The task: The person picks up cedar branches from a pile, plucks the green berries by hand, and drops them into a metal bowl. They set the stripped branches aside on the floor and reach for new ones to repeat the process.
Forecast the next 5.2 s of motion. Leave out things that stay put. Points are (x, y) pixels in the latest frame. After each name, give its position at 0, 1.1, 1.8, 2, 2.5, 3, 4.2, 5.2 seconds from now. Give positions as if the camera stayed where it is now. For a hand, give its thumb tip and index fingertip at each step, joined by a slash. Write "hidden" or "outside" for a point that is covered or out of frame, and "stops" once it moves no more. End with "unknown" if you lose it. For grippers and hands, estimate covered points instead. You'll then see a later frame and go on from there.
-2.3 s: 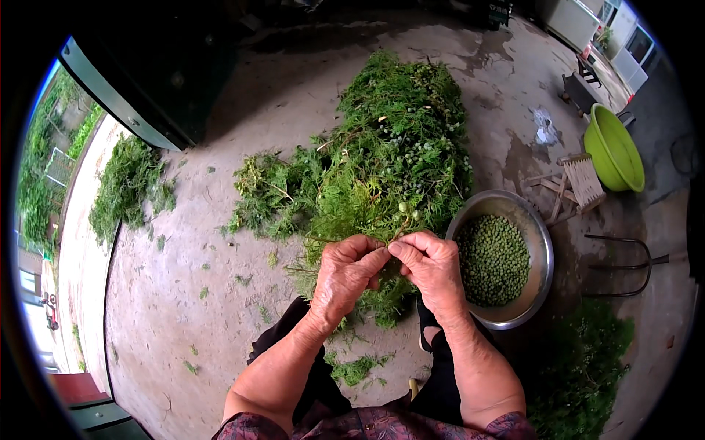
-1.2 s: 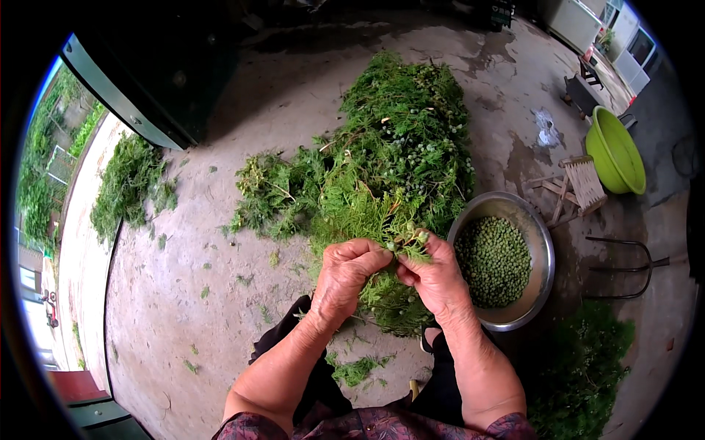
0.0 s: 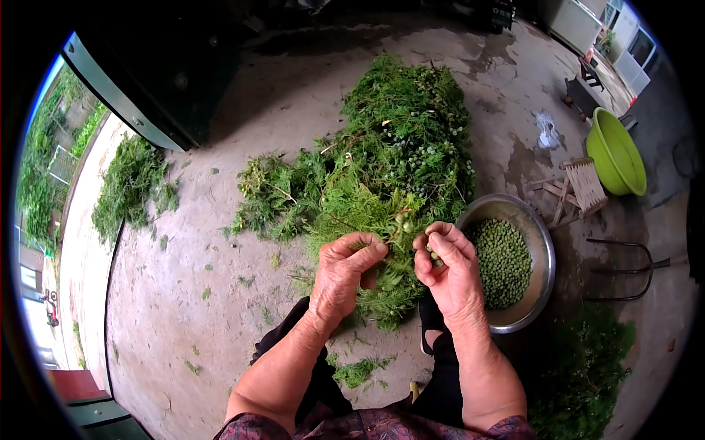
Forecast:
green cedar branch with berries: (372, 244) (367, 253) (365, 262) (359, 269) (328, 353) (320, 422) (307, 391) (275, 402)
handful of green cedar berries: (434, 255) (427, 249) (405, 254) (395, 267) (381, 335) (369, 405) hidden hidden
left hand: (383, 247)/(383, 254) (398, 267)/(373, 283) (394, 279)/(362, 287) (387, 290)/(351, 300) (339, 359)/(323, 372) (333, 419)/(333, 420) (290, 376)/(287, 384) (291, 388)/(304, 395)
right hand: (438, 231)/(430, 233) (428, 231)/(417, 230) (400, 254)/(396, 249) (386, 270)/(385, 265) (380, 338)/(367, 323) (352, 409)/(343, 400) (545, 283)/(538, 270) (345, 350)/(340, 357)

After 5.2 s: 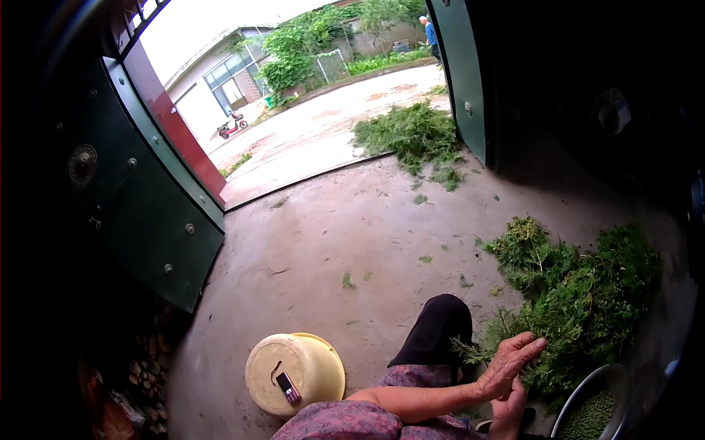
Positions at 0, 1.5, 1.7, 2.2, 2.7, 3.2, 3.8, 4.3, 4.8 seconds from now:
green cedar branch with berries: (509, 346) (500, 358) (496, 362) (504, 365) (499, 367) (498, 368) (501, 367) (499, 374) (493, 368)
left hand: (543, 341)/(535, 354) (522, 375)/(514, 372) (519, 377)/(513, 378) (521, 377)/(519, 380) (520, 385)/(512, 388) (517, 390)/(512, 392) (518, 386)/(504, 391) (514, 391)/(501, 395) (521, 389)/(512, 396)
right hand: (516, 371)/(509, 372) (517, 381)/(514, 388) (514, 385)/(512, 391) (546, 391)/(547, 385) (539, 386)/(534, 386) (519, 391)/(525, 383) (546, 390)/(542, 388) (533, 390)/(528, 387) (526, 393)/(526, 389)

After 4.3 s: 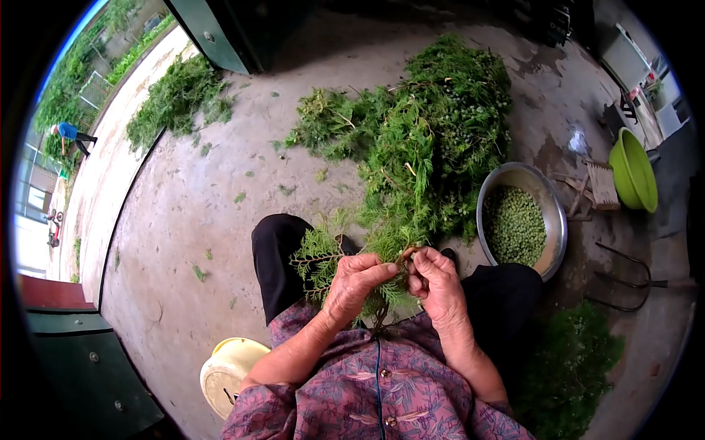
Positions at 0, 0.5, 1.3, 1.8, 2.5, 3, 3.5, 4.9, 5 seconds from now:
green cedar branch with berries: (359, 264) (352, 260) (338, 244) (328, 245) (326, 243) (315, 248) (316, 249) (328, 255) (335, 256)
left hand: (392, 269)/(381, 283) (400, 261)/(397, 273) (396, 243)/(398, 250) (391, 238)/(388, 244) (381, 240)/(387, 248) (378, 241)/(380, 240) (383, 246)/(386, 245) (369, 245)/(381, 245) (368, 244)/(382, 248)
right hand: (415, 254)/(406, 253) (411, 259)/(409, 253) (414, 236)/(408, 229) (405, 236)/(400, 231) (405, 227)/(395, 227) (388, 240)/(382, 237) (393, 241)/(387, 235) (406, 226)/(397, 229) (409, 227)/(397, 230)

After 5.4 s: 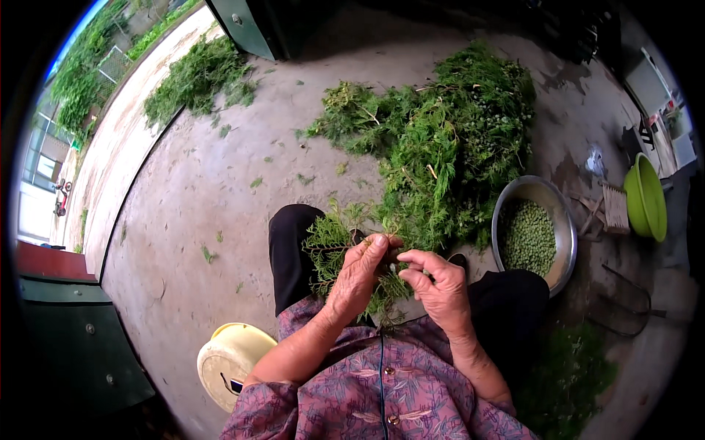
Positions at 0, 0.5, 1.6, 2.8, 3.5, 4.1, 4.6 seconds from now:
green cedar branch with berries: (358, 260) (363, 261) (376, 259) (375, 267) (385, 262) (387, 245) (382, 249)
left hand: (379, 237)/(399, 245) (396, 244)/(406, 251) (403, 247)/(405, 251) (405, 247)/(397, 265) (408, 247)/(401, 257) (352, 218)/(354, 230) (362, 231)/(364, 239)
right hand: (404, 272)/(403, 257) (405, 275)/(404, 259) (447, 244)/(444, 243) (417, 261)/(419, 254) (439, 253)/(434, 252) (575, 250)/(570, 245) (410, 264)/(407, 272)

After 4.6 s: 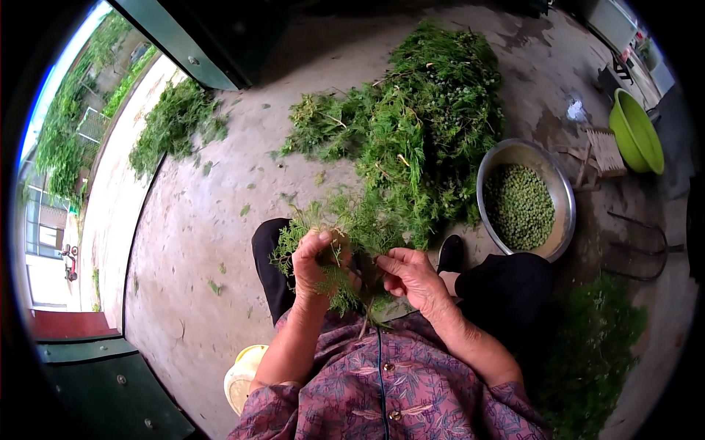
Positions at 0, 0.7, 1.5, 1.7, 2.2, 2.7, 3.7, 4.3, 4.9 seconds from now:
green cedar branch with berries: (350, 247) (340, 264) (356, 265) (359, 265) (353, 267) (344, 264) (339, 265) (352, 270) (364, 263)
left hand: (325, 235)/(331, 242) (373, 250)/(371, 254) (384, 252)/(386, 250) (385, 254)/(386, 249) (385, 255)/(389, 253) (390, 261)/(386, 263) (391, 262)/(375, 270) (388, 260)/(389, 262) (350, 242)/(358, 245)
right hand: (383, 257)/(383, 265) (384, 275)/(379, 273) (403, 239)/(399, 241) (410, 236)/(405, 239) (403, 243)/(400, 245) (417, 237)/(409, 229) (396, 254)/(394, 244) (399, 250)/(395, 243) (513, 204)/(507, 201)

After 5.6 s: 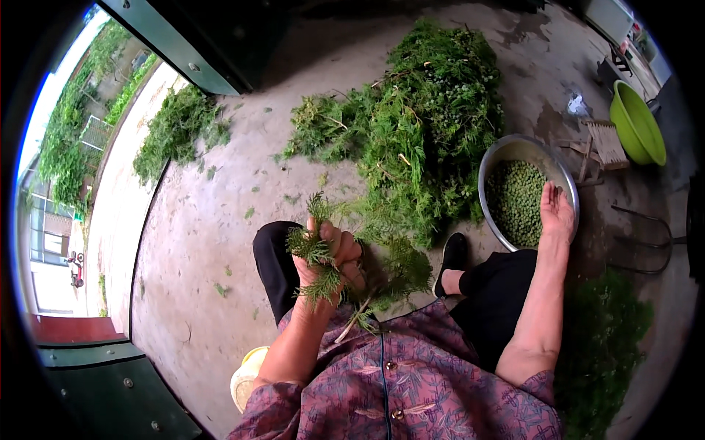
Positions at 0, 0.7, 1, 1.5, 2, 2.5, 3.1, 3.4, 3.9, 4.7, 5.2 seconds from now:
green cedar branch with berries: (359, 262) (371, 241) (372, 227) (369, 238) (363, 253) (366, 254) (369, 255) (366, 255) (366, 256) (361, 258) (368, 256)
left hand: (307, 218)/(324, 235) (300, 231)/(314, 248) (297, 219)/(272, 199) (374, 242)/(366, 251) (373, 247)/(371, 251) (380, 251)/(377, 259) (379, 250)/(375, 262) (381, 251)/(376, 261) (375, 245)/(375, 255) (387, 254)/(378, 256) (388, 252)/(387, 262)
right hand: (564, 191)/(557, 186) (385, 251)/(374, 246) (384, 250)/(374, 245) (375, 265)/(369, 251) (392, 256)/(395, 253) (399, 244)/(398, 239) (397, 240)/(396, 242) (400, 246)/(399, 238) (390, 255)/(394, 236) (384, 249)/(384, 241) (421, 232)/(416, 227)

